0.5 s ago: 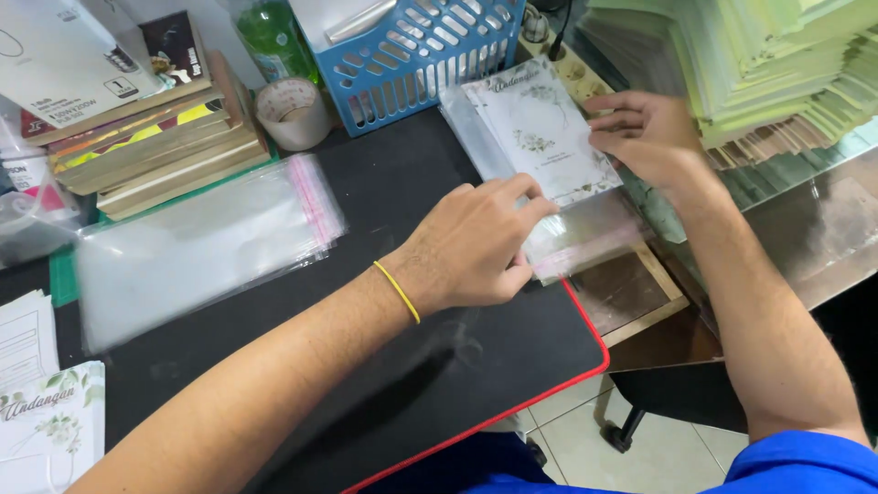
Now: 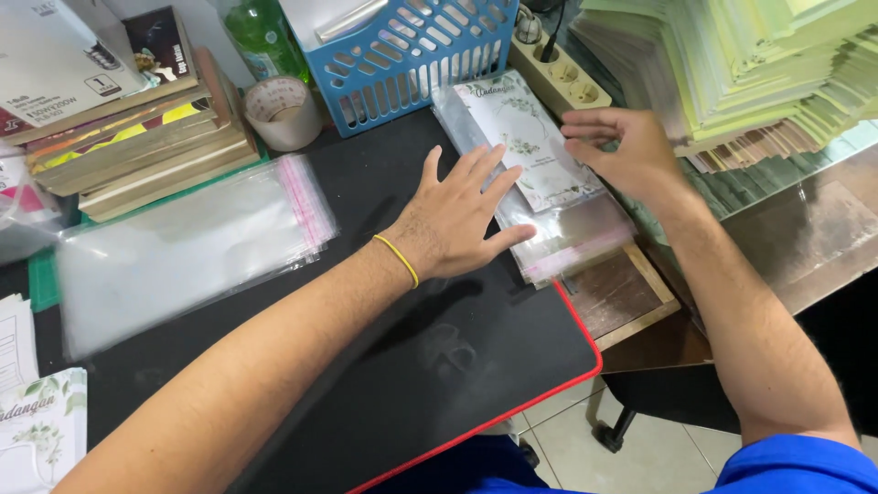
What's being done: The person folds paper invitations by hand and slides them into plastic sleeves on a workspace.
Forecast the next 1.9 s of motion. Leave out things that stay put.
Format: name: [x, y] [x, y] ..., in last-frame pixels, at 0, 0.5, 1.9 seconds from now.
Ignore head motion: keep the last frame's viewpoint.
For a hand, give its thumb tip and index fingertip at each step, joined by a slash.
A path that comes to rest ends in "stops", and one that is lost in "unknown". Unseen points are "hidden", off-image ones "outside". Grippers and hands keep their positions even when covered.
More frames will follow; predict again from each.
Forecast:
right hand: [569, 148]/[564, 118] [564, 152]/[558, 129] [568, 117]/[536, 122]

